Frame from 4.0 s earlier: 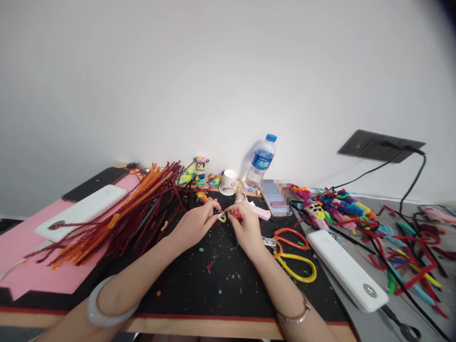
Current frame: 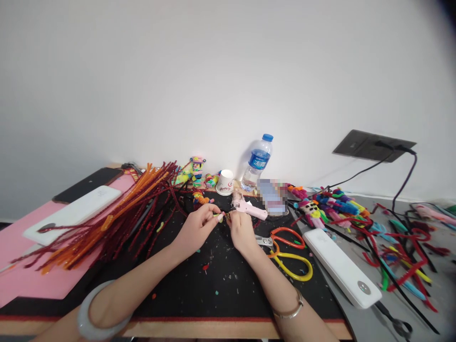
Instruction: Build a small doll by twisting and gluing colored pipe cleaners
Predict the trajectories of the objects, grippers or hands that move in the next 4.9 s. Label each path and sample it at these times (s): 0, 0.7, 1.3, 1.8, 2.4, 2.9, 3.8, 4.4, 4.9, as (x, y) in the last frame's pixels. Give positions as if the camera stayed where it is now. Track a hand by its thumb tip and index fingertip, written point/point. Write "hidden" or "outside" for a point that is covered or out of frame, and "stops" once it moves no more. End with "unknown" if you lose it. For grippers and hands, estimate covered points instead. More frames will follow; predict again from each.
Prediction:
red lighter: (229, 219) (229, 219) (229, 219) (229, 219) (240, 202) (221, 195) (214, 196) stops
left hand: (221, 215)/(219, 217) (220, 216)/(219, 216) (220, 216)/(219, 216) (219, 218)/(220, 217) (216, 211)/(216, 210) (201, 193)/(203, 195) (212, 205)/(213, 206) (204, 199)/(207, 197) (206, 209)/(195, 192)
right hand: (232, 213)/(227, 226) (232, 213)/(227, 225) (232, 213)/(228, 227) (233, 213)/(228, 224) (238, 206)/(238, 204) (229, 199)/(226, 194) (218, 207)/(216, 203) (224, 203)/(222, 201) (220, 227)/(214, 227)

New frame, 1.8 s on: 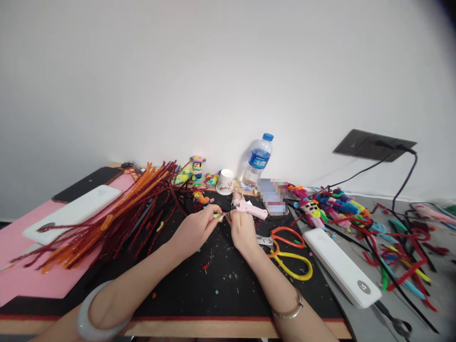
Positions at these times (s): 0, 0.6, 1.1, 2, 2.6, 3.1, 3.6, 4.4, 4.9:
red lighter: (229, 219) (240, 201) (221, 194) (214, 196) stops
orange and maroon pipe cleaner doll: (201, 199) (201, 199) (201, 199) (201, 199) (200, 199) (199, 199) (198, 193) (194, 187) (192, 186)
left hand: (219, 218)/(221, 216) (216, 210)/(216, 210) (201, 193)/(203, 194) (212, 204)/(213, 205) (204, 199)/(207, 197) (206, 208)/(195, 192) (203, 195)/(195, 189) (202, 194)/(202, 195) (202, 194)/(201, 193)
right hand: (233, 212)/(228, 224) (238, 206)/(238, 203) (229, 199)/(226, 194) (218, 206)/(216, 202) (224, 202)/(222, 201) (220, 226)/(215, 227) (218, 228)/(208, 230) (221, 226)/(210, 226) (225, 223)/(209, 219)

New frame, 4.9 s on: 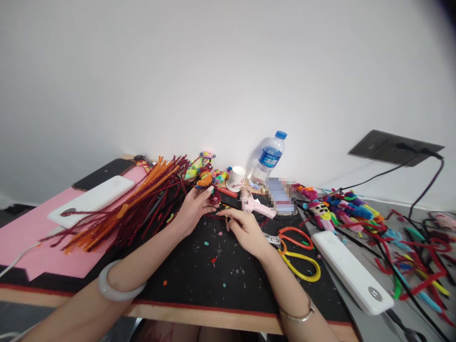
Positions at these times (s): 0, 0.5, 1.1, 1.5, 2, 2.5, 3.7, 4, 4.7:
orange and maroon pipe cleaner doll: (205, 181) (207, 183) (195, 184) (195, 185) (195, 185) (196, 183) (206, 187) (205, 187) (208, 190)
pink glue gun: (258, 206) (252, 204) (250, 203) (245, 204) (245, 204) (247, 202) (260, 205) stops
left hand: (213, 189)/(212, 189) (217, 193)/(206, 184) (213, 189)/(196, 182) (214, 188)/(199, 181) (214, 188)/(202, 182) (214, 189)/(199, 181) (218, 197)/(211, 185) (218, 196)/(210, 186) (222, 197)/(214, 190)
right hand: (234, 220)/(219, 214) (261, 214)/(258, 199) (243, 211)/(242, 207) (240, 213)/(238, 208) (240, 213)/(238, 207) (244, 209)/(245, 207) (222, 231)/(219, 232) (223, 231)/(220, 235) (234, 211)/(229, 212)

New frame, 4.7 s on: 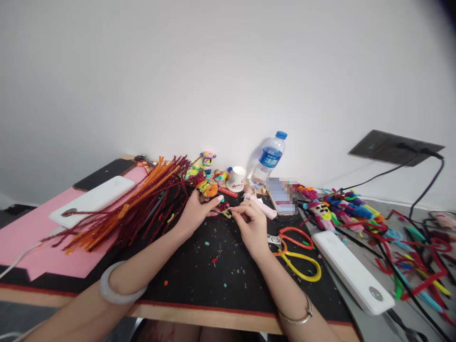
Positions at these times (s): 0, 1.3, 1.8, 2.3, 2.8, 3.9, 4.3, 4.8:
orange and maroon pipe cleaner doll: (209, 190) (210, 191) (211, 192) (211, 192) (210, 192) (208, 189) (179, 173) (155, 166)
left hand: (222, 197)/(214, 190) (224, 200)/(215, 192) (224, 200)/(215, 193) (224, 200)/(215, 193) (224, 198)/(214, 193) (222, 196)/(214, 190) (197, 178)/(187, 171) (170, 167)/(167, 166)
right hand: (235, 211)/(230, 212) (234, 210)/(230, 213) (234, 211)/(230, 214) (233, 211)/(229, 214) (234, 211)/(229, 212) (236, 208)/(232, 210) (237, 208)/(231, 208) (234, 197)/(227, 193)

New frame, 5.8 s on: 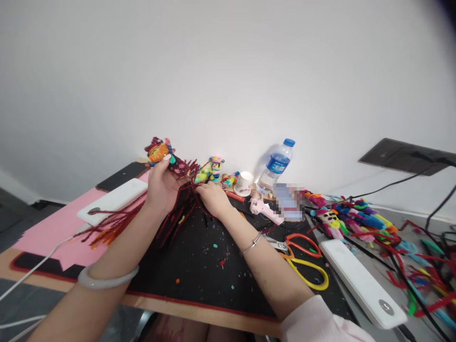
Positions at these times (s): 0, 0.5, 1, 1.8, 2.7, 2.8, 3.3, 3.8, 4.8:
orange and maroon pipe cleaner doll: (161, 154) (172, 160) (191, 169) (233, 185) (229, 188) (230, 190) (227, 192) stops
long black pipe cleaner: (215, 198) (211, 196) (236, 184) (242, 195) (247, 200) (247, 203) (243, 212) (241, 215) (242, 210)
left hand: (169, 157)/(175, 158) (181, 165)/(185, 167) (199, 174)/(203, 172) (236, 192)/(242, 196) (233, 195)/(239, 193) (236, 198)/(241, 195) (233, 200)/(238, 199) (234, 201)/(238, 199) (236, 206)/(230, 195)
right hand: (202, 193)/(197, 194) (213, 191)/(207, 195) (262, 167)/(256, 172) (252, 193)/(245, 189) (264, 198)/(264, 194) (258, 201)/(257, 197) (253, 203)/(249, 209) (253, 204)/(250, 211) (251, 207)/(251, 206)

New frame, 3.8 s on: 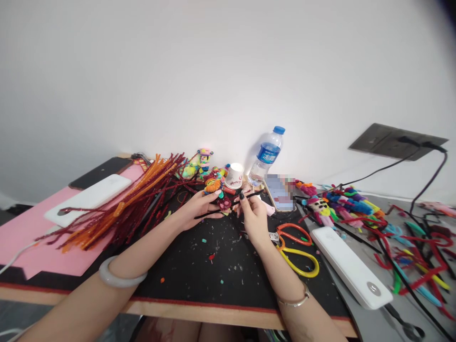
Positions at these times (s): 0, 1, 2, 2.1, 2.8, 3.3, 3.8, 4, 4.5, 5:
orange and maroon pipe cleaner doll: (214, 186) (213, 186) (201, 182) (200, 181) (202, 181) (200, 181) (193, 177) (195, 177) (189, 176) (162, 170)
long black pipe cleaner: (229, 207) (231, 202) (221, 197) (221, 197) (228, 200) (232, 198) (210, 213) (231, 201) (231, 198) (241, 182)
left hand: (222, 192)/(227, 191) (224, 198)/(218, 187) (216, 188)/(207, 179) (215, 187)/(208, 179) (216, 188)/(212, 183) (213, 187)/(207, 177) (206, 182)/(201, 176) (209, 183)/(203, 178) (204, 180)/(198, 178) (181, 169)/(174, 169)
right hand: (241, 195)/(240, 202) (241, 199)/(240, 198) (228, 206)/(223, 204) (229, 205)/(224, 205) (231, 204)/(228, 205) (245, 197)/(241, 204) (227, 207)/(220, 209) (251, 196)/(245, 193) (253, 197)/(248, 189) (259, 190)/(256, 189)

